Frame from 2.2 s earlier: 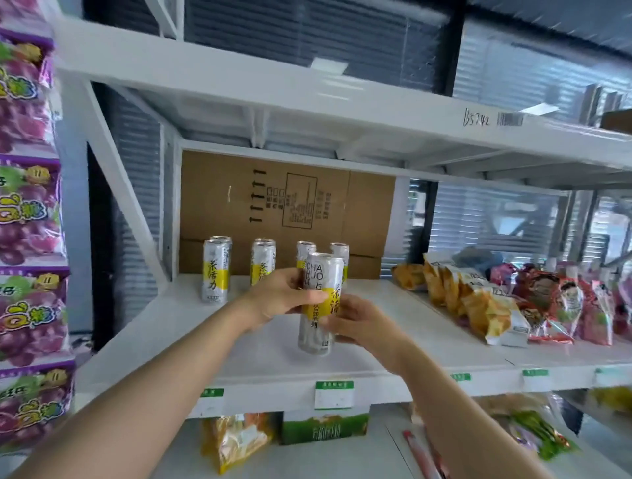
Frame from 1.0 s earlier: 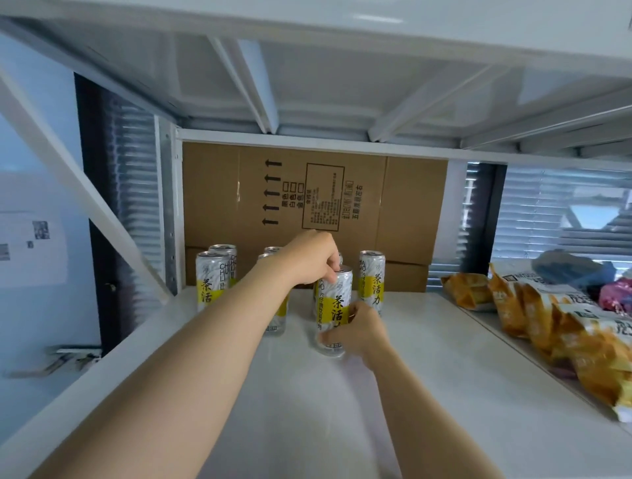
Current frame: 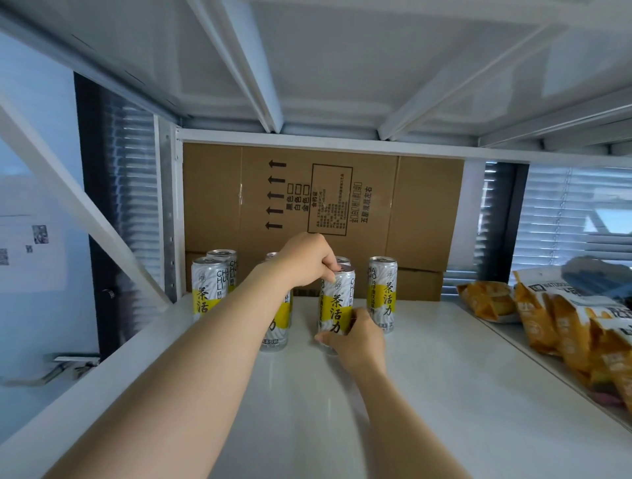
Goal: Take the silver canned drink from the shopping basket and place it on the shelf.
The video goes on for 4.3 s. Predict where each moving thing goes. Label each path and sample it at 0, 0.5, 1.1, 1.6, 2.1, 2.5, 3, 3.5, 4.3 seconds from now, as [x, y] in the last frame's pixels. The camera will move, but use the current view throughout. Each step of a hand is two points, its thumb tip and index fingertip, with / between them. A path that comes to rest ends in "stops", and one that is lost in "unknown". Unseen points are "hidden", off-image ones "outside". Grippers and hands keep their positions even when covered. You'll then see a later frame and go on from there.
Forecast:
left hand: [336, 277]/[338, 265] [335, 270]/[336, 250] [276, 310]/[282, 304] outside unknown
right hand: [315, 335]/[342, 320] [318, 334]/[356, 310] [323, 332]/[327, 327] outside unknown

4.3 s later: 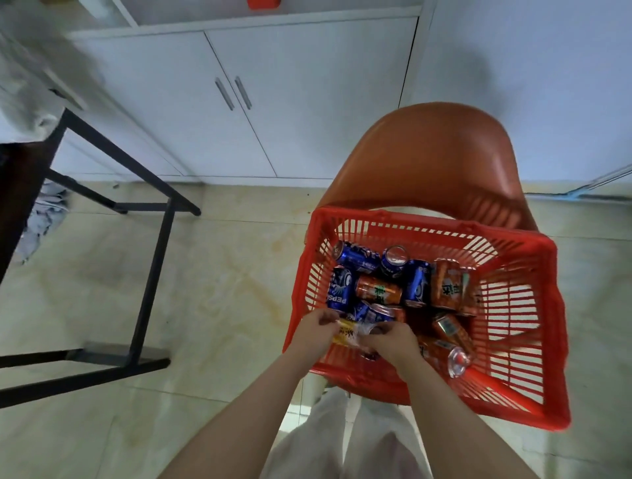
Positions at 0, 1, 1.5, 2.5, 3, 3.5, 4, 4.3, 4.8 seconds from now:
silver and yellow drink can: [353, 334] outside hidden hidden hidden hidden hidden hidden hidden

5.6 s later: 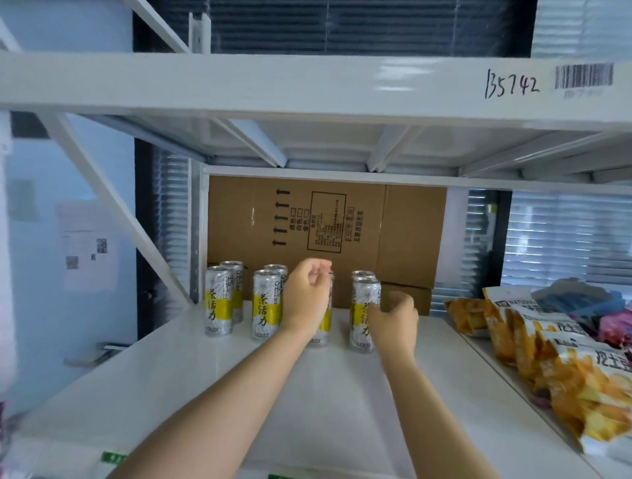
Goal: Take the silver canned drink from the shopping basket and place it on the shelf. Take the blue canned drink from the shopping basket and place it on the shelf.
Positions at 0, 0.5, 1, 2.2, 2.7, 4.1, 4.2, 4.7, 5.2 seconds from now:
left hand: [324, 269]/[333, 266] [152, 323]/[163, 317] outside unknown
right hand: [370, 306]/[390, 295] [231, 329]/[229, 321] outside unknown

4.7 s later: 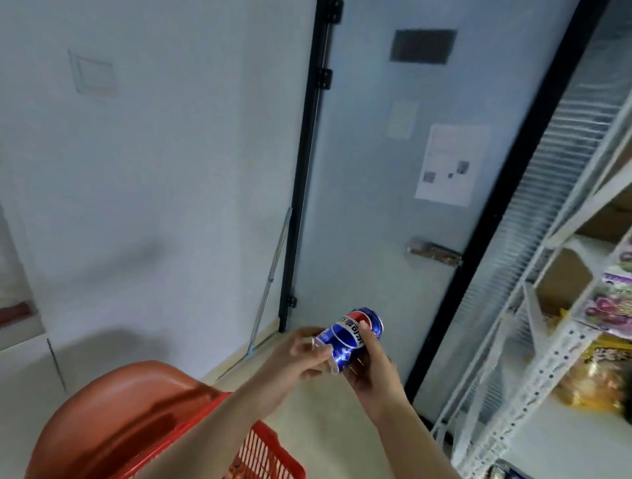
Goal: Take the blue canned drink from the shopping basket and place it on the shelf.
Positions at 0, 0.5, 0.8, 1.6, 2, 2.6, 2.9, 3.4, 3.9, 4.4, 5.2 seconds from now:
blue Pepsi can: [348, 339] outside outside outside outside outside outside outside outside outside outside
left hand: [334, 351]/[328, 337] outside outside outside outside outside outside outside outside outside outside
right hand: [355, 328]/[342, 336] outside/[631, 348] outside outside outside outside outside outside outside outside outside

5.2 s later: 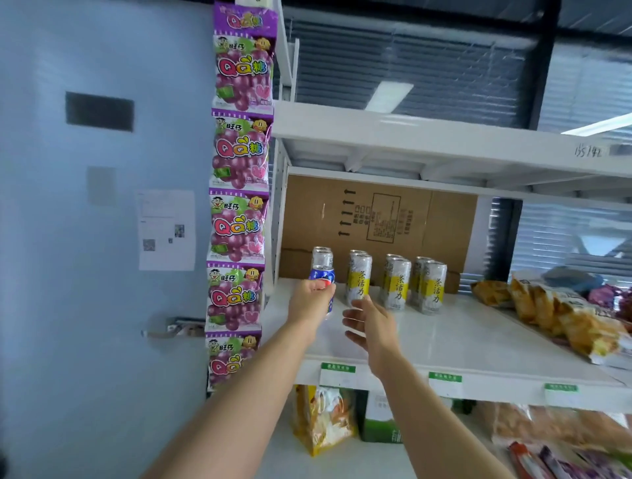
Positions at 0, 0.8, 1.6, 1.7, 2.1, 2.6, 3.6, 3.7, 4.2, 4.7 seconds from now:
left hand: [334, 285]/[327, 286] outside unknown
right hand: [365, 296]/[350, 304] outside unknown

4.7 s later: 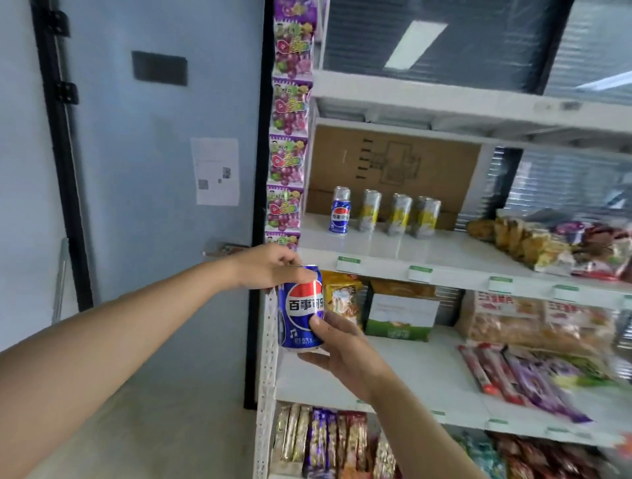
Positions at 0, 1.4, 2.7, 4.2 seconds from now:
blue Pepsi can: [301, 307] [380, 230] [365, 218] [389, 216]
left hand: [321, 279]/[306, 279] [386, 219]/[388, 211] [366, 208]/[367, 202] [341, 241]/[345, 246]
right hand: [306, 327]/[301, 316] [369, 240]/[379, 230] [360, 230]/[369, 219] [379, 241]/[370, 246]

